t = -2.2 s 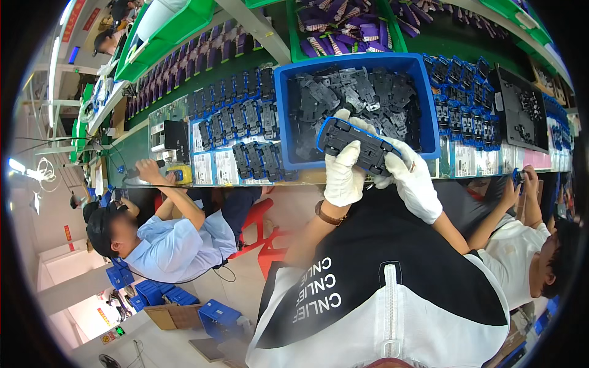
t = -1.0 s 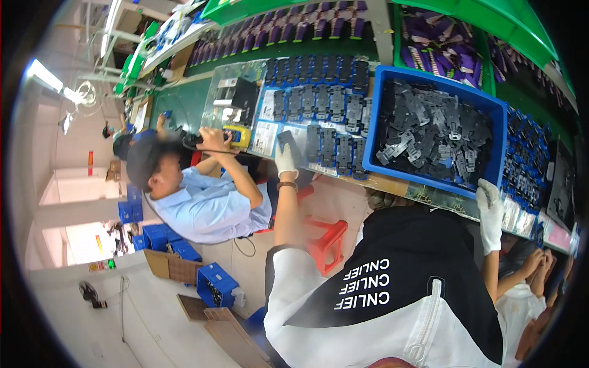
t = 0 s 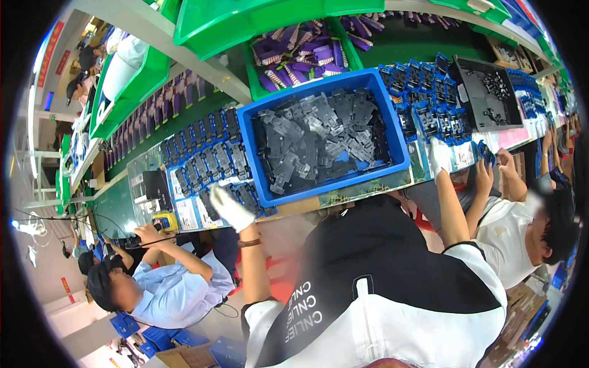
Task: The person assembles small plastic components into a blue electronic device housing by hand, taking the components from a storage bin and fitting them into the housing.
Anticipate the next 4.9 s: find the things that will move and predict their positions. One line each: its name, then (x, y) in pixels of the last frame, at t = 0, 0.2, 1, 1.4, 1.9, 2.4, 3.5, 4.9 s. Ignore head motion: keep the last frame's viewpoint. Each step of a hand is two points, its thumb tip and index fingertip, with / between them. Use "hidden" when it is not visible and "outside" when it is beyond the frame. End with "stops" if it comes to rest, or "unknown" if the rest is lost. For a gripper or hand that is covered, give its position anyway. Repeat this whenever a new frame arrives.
blue toy car housing: (427, 124) (418, 122) (304, 182) (325, 196) (324, 189) (309, 182) (317, 179) (202, 198)
dark gray plastic base plate: hidden hidden hidden (364, 168) (345, 165) (321, 182) (320, 180) (202, 198)
left hand: (218, 190)/(214, 184) (295, 163)/(305, 148) (263, 185)/(290, 165) (271, 180)/(321, 159) (272, 179)/(318, 158) (269, 187)/(298, 154) (301, 173)/(293, 157) (201, 197)/(201, 197)
right hand: (431, 139)/(430, 147) (431, 144)/(432, 154) (374, 136)/(378, 132) (370, 176)/(369, 169) (356, 182)/(343, 156) (340, 199)/(333, 170) (340, 194)/(337, 167) (433, 166)/(431, 163)

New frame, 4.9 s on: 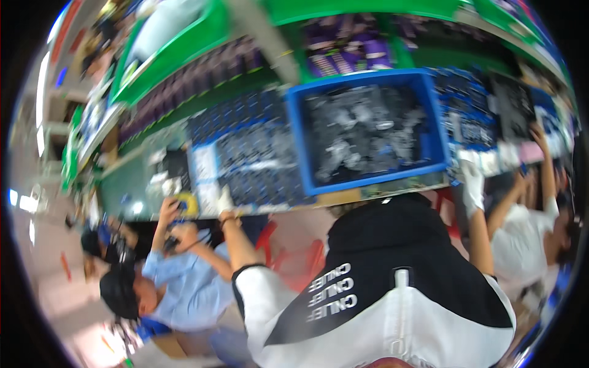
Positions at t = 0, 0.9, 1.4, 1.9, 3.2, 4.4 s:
blue toy car housing: (455, 167) (472, 157) (360, 164) (354, 196) (402, 183) (412, 197)
dark gray plastic base plate: hidden hidden hidden (405, 102) (404, 163) (393, 183)
left hand: (225, 185)/(224, 186) (360, 161)/(355, 146) (336, 160)/(344, 150) (322, 192)/(340, 177) (361, 178)/(372, 157) (394, 182)/(379, 164)
right hand: (463, 165)/(461, 162) (475, 177)/(474, 170) (406, 117)/(409, 116) (409, 108)/(411, 103) (403, 176)/(396, 157) (406, 201)/(405, 181)

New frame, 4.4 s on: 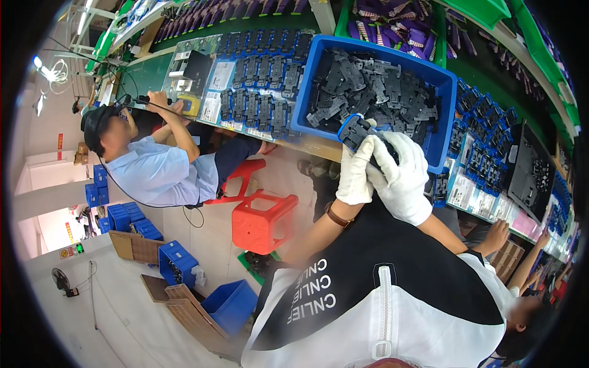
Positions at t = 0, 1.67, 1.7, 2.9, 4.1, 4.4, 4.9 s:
blue toy car housing: (368, 143) (345, 131) (345, 130) (343, 131) (324, 123) (311, 120) (218, 89)
dark gray plastic base plate: (366, 141) (345, 136) (345, 134) (344, 134) (324, 125) (311, 121) (218, 89)
left hand: (368, 139)/(363, 121) (326, 121)/(338, 109) (326, 120)/(339, 108) (324, 104)/(343, 105) (297, 110)/(310, 105) (303, 114)/(309, 110) (218, 87)/(216, 86)
right hand: (373, 165)/(376, 140) (367, 158)/(366, 134) (368, 156)/(367, 133) (371, 154)/(367, 125) (347, 144)/(349, 123) (333, 134)/(336, 113) (426, 124)/(424, 119)

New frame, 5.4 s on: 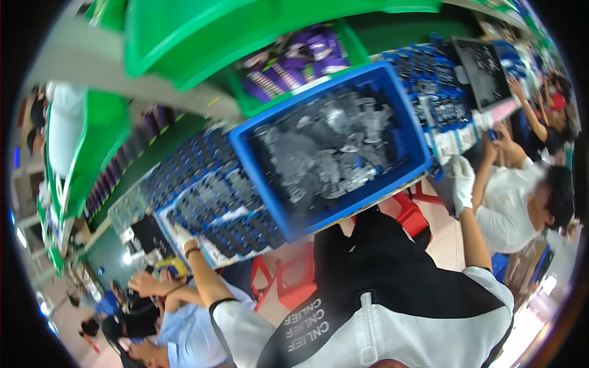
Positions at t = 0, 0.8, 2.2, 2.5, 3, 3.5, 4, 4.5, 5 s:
blue toy car housing: hidden (446, 162) (383, 226) (374, 232) (371, 225) (364, 226) (357, 221) (358, 222) (351, 224)
dark gray plastic base plate: hidden hidden (387, 174) (380, 199) (385, 194) (367, 227) (353, 222) (358, 223) (351, 225)
left hand: (177, 221)/(169, 212) (331, 194)/(327, 180) (348, 233)/(366, 200) (333, 241)/(353, 205) (325, 231)/(353, 200) (318, 248)/(340, 198) (353, 216)/(341, 199) (342, 227)/(330, 210) (334, 225)/(321, 214)
right hand: (454, 163)/(452, 158) (454, 180)/(449, 177) (384, 185)/(379, 180) (391, 204)/(387, 186) (392, 196)/(384, 189) (382, 234)/(386, 223) (374, 237)/(373, 227) (383, 232)/(369, 200) (379, 238)/(367, 204)

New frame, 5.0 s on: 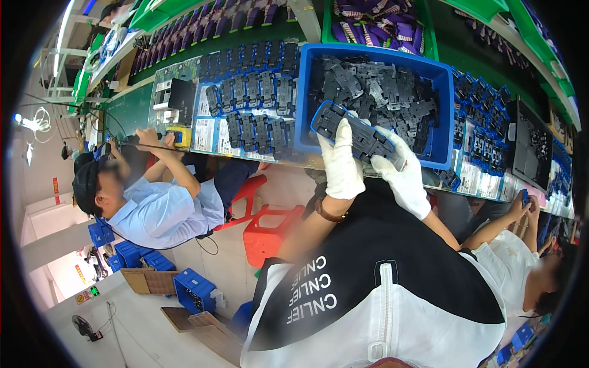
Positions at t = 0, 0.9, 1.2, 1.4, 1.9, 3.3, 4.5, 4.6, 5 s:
blue toy car housing: (356, 135) (340, 132) (257, 123) (207, 127) hidden hidden hidden hidden hidden
dark gray plastic base plate: (356, 137) (340, 133) (257, 123) (207, 127) hidden hidden hidden hidden hidden
blue toy car housing: hidden hidden hidden hidden hidden (382, 147) (370, 156) (374, 154) (365, 143)
left hand: (343, 124)/(337, 113) (333, 126)/(330, 113) (249, 121)/(248, 122) (209, 125)/(197, 126) (203, 123)/(202, 114) (339, 128)/(374, 126) (322, 124)/(370, 122) (322, 124)/(371, 121) (318, 123)/(360, 116)
right hand: (374, 162)/(378, 132) (363, 149)/(363, 129) (351, 138)/(350, 119) (389, 122)/(386, 114) (455, 174)/(457, 169) (410, 164)/(400, 167) (421, 143)/(419, 121) (404, 152)/(400, 127) (409, 144)/(419, 116)

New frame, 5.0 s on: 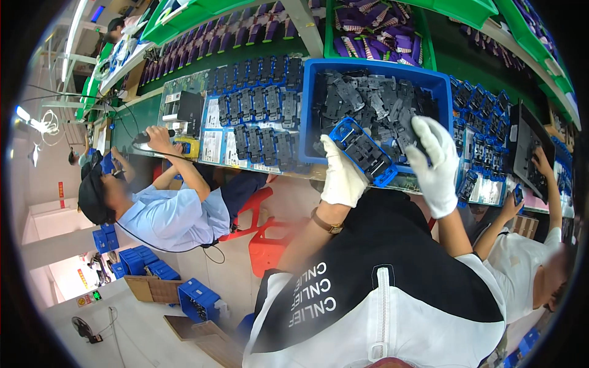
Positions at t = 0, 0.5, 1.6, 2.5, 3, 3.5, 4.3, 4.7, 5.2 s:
blue toy car housing: (363, 152) (358, 149) (354, 146) (242, 139) (228, 143) stops
dark gray plastic base plate: (411, 143) (357, 147) (355, 148) (242, 139) (228, 143) stops
blue toy car housing: (467, 186) (467, 186) (467, 186) (467, 186) (467, 186) (476, 189) (342, 150) (355, 161) (360, 160)
dark gray plastic base plate: hidden hidden hidden hidden hidden hidden (409, 116) (410, 134) (376, 139)
left hand: (320, 134)/(360, 127) (322, 147)/(357, 129) (341, 136)/(338, 126) (242, 139)/(240, 137) (220, 141)/(216, 140) (306, 111)/(305, 104) (299, 144)/(331, 134) (314, 137)/(356, 135) (317, 136)/(360, 133)
right hand: (405, 151)/(413, 125) (365, 170)/(365, 148) (372, 167)/(375, 144) (454, 159)/(452, 154) (463, 209)/(460, 209) (464, 212)/(465, 209) (404, 102)/(416, 103) (417, 127)/(417, 126) (393, 156)/(388, 130)

